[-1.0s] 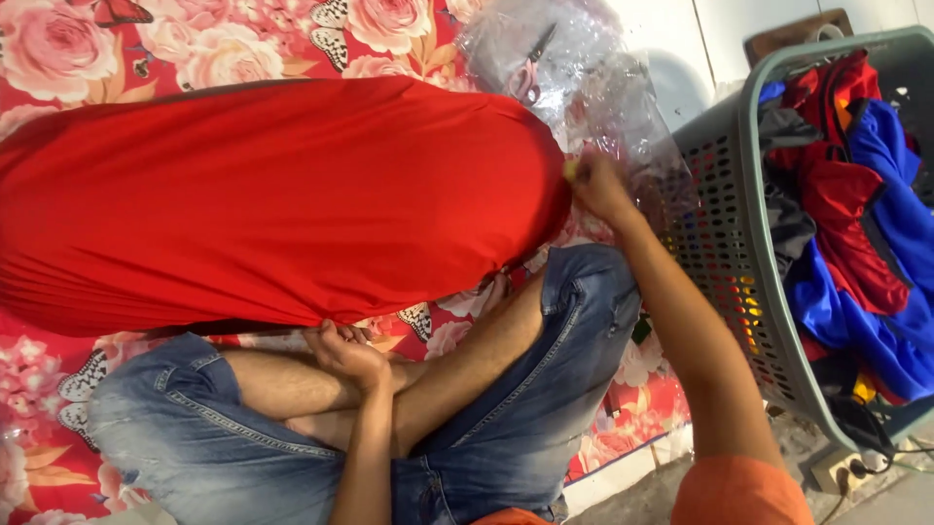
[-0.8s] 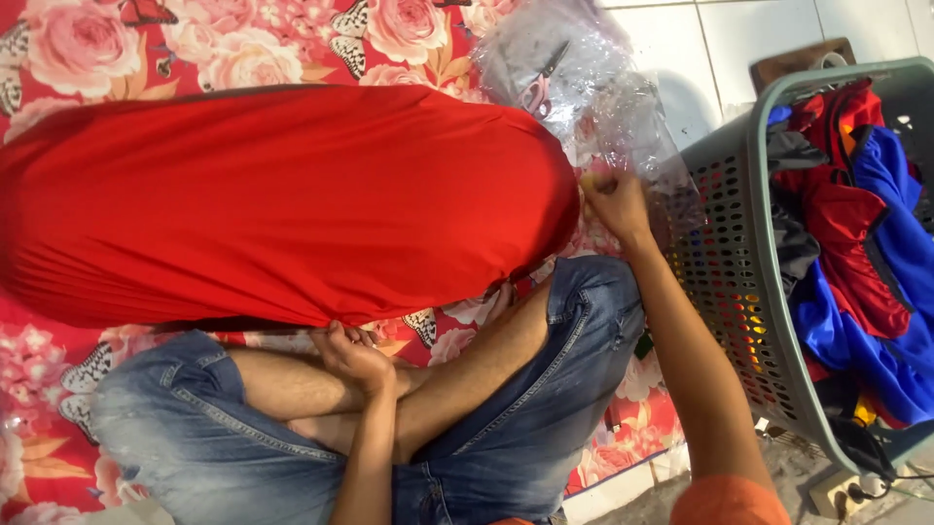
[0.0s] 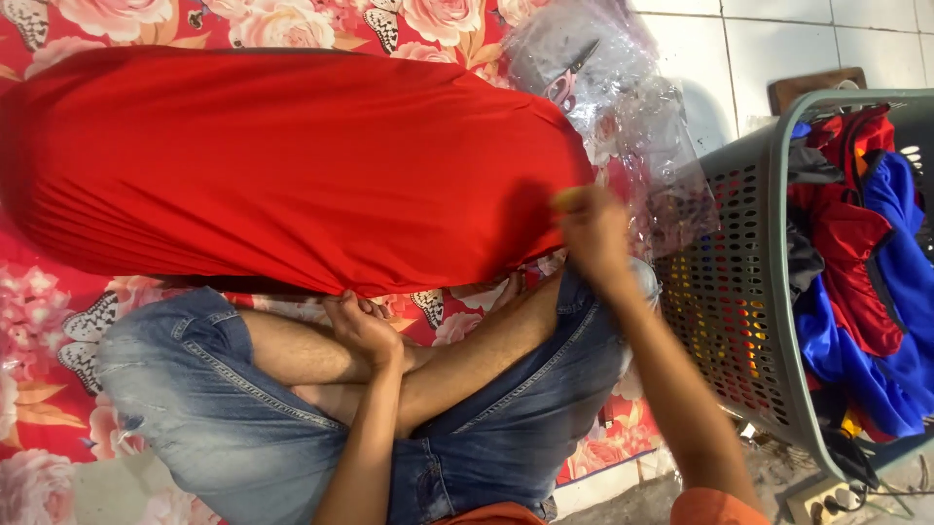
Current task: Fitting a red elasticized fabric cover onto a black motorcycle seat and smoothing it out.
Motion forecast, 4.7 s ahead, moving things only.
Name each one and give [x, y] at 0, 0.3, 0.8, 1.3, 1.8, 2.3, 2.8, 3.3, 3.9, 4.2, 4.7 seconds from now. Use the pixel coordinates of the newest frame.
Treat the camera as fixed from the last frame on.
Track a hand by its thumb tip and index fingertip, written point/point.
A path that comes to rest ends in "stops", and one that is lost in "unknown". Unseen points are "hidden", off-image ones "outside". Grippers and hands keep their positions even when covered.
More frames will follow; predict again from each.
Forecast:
small yellow sponge: [566, 198] [493, 230] [542, 210] [558, 172] [577, 126] [224, 209] [307, 189] [304, 150] [109, 124] [367, 60] [194, 11]
left hand: [345, 295]/[352, 299] [342, 294]/[350, 298] [342, 293]/[347, 297] [345, 291]/[351, 291] [357, 280]/[368, 283] [349, 274]/[365, 283] [362, 277]/[376, 286] [360, 284]/[378, 297] [363, 292]/[376, 289] [360, 284]/[377, 301] [360, 290]/[377, 292]
right hand: [559, 222]/[567, 209] [514, 236]/[505, 228] [536, 234]/[552, 215] [559, 221]/[581, 198] [566, 142]/[587, 132] [249, 210]/[243, 216] [327, 208]/[326, 188] [325, 173]/[315, 162] [159, 152]/[114, 132] [366, 54]/[363, 64] [211, 11]/[204, 17]

